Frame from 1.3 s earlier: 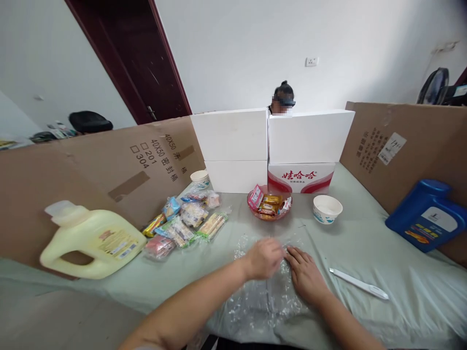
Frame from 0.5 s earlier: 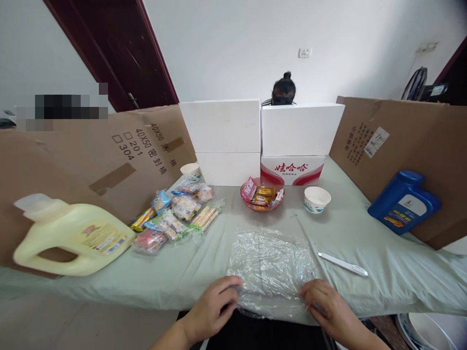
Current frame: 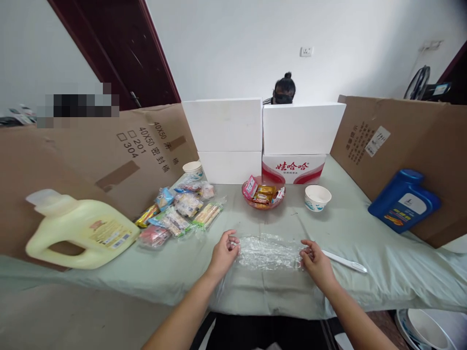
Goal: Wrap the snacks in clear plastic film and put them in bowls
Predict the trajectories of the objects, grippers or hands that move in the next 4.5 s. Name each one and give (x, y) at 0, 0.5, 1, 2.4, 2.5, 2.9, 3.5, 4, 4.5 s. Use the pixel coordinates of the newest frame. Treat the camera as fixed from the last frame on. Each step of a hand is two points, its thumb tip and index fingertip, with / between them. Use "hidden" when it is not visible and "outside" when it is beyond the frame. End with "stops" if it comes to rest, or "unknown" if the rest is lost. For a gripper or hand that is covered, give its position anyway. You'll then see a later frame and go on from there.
clear plastic film sheet: (269, 255) (268, 251) (267, 249) (274, 265) (274, 266) (273, 260) (276, 262) (286, 264) (284, 265)
left hand: (239, 247)/(236, 234) (237, 247)/(238, 238) (267, 259)/(274, 252) (239, 288)/(248, 276) (233, 281)/(241, 281) (239, 247)/(242, 248) (268, 261)/(269, 244) (278, 264)/(277, 256) (277, 280)/(288, 280)
right hand: (302, 252)/(301, 244) (301, 242)/(299, 236) (301, 239)/(296, 235) (306, 297)/(296, 282) (310, 293)/(301, 287) (307, 258)/(305, 259) (273, 284)/(273, 254) (324, 298)/(310, 289) (309, 291)/(300, 292)

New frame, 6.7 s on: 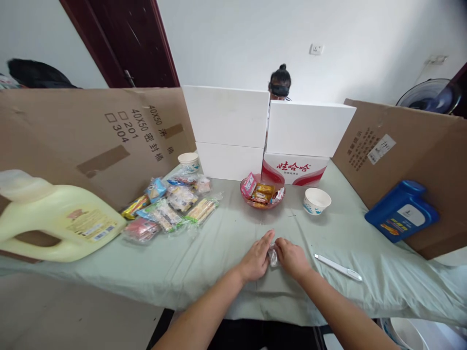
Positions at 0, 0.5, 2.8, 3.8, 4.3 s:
clear plastic film wrapper: (203, 209) (203, 209) (209, 209) (261, 254) (258, 250)
green-edged snack bar packet: (201, 210) (201, 210) (206, 211) (261, 254) (257, 252)
left hand: (266, 258)/(275, 235) (272, 259)/(275, 251) (205, 223)/(207, 208) (248, 249)/(255, 246) (262, 265)/(269, 254)

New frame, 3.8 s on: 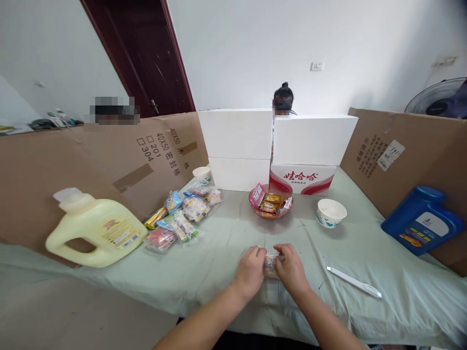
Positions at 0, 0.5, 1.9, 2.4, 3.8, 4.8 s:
clear plastic film wrapper: (271, 264) (268, 260) (255, 266) (255, 266) (263, 276) (277, 282)
green-edged snack bar packet: (271, 264) (266, 262) (267, 268) (267, 268) (275, 201) (274, 203)
left hand: (257, 258)/(265, 256) (272, 276)/(279, 264) (214, 253)/(214, 250) (243, 335)/(253, 334) (274, 206)/(276, 196) (236, 321)/(247, 306)
right hand: (281, 260)/(274, 248) (291, 278)/(283, 250) (301, 268)/(299, 256) (319, 325)/(307, 322) (282, 285)/(285, 256) (311, 341)/(301, 301)

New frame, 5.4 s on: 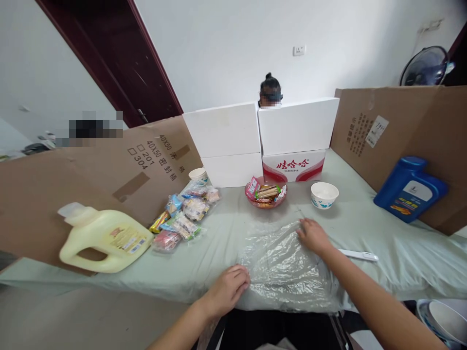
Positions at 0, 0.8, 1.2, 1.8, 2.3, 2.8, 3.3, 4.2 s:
clear plastic film wrapper: (287, 266) (274, 245) (280, 251) (280, 248) (278, 247) (280, 251) (285, 251) (286, 248)
left hand: (247, 282)/(250, 288) (246, 234)/(247, 238) (248, 242)/(249, 243) (261, 241)/(263, 235) (281, 262)/(280, 238) (247, 268)/(251, 255) (250, 256)/(255, 258) (282, 254)/(280, 239)
right hand: (293, 234)/(292, 223) (296, 237)/(299, 242) (311, 244)/(310, 244) (304, 238)/(304, 233) (279, 253)/(277, 235) (303, 278)/(299, 252) (321, 270)/(316, 270) (284, 269)/(284, 243)

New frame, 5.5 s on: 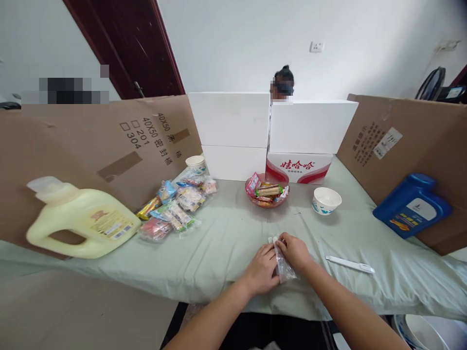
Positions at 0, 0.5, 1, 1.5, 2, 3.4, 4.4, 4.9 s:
left hand: (282, 276)/(287, 254) (282, 271)/(285, 266) (285, 274)/(284, 247) (283, 260)/(289, 255) (273, 257)/(283, 236) (267, 243)/(268, 243) (258, 247)/(262, 241) (186, 229)/(181, 214)
right hand: (279, 240)/(279, 242) (281, 237)/(282, 235) (292, 295)/(284, 275) (298, 286)/(289, 282) (285, 243)/(283, 245) (289, 268)/(280, 261) (301, 259)/(298, 251) unknown

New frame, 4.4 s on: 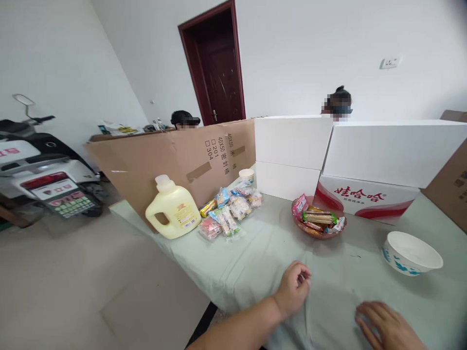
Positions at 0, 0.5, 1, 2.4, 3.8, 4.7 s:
clear plastic film wrapper: (227, 222) (228, 225) (245, 237) (309, 288) (302, 295) (308, 306)
pair of green-edged snack packets: (227, 222) (228, 225) (245, 237) (309, 290) (313, 302) (293, 272)
left hand: (303, 280)/(309, 276) (233, 234)/(231, 219) (241, 232)/(242, 235) (302, 286)/(301, 272) (296, 313)/(299, 322) (289, 279)/(291, 263)

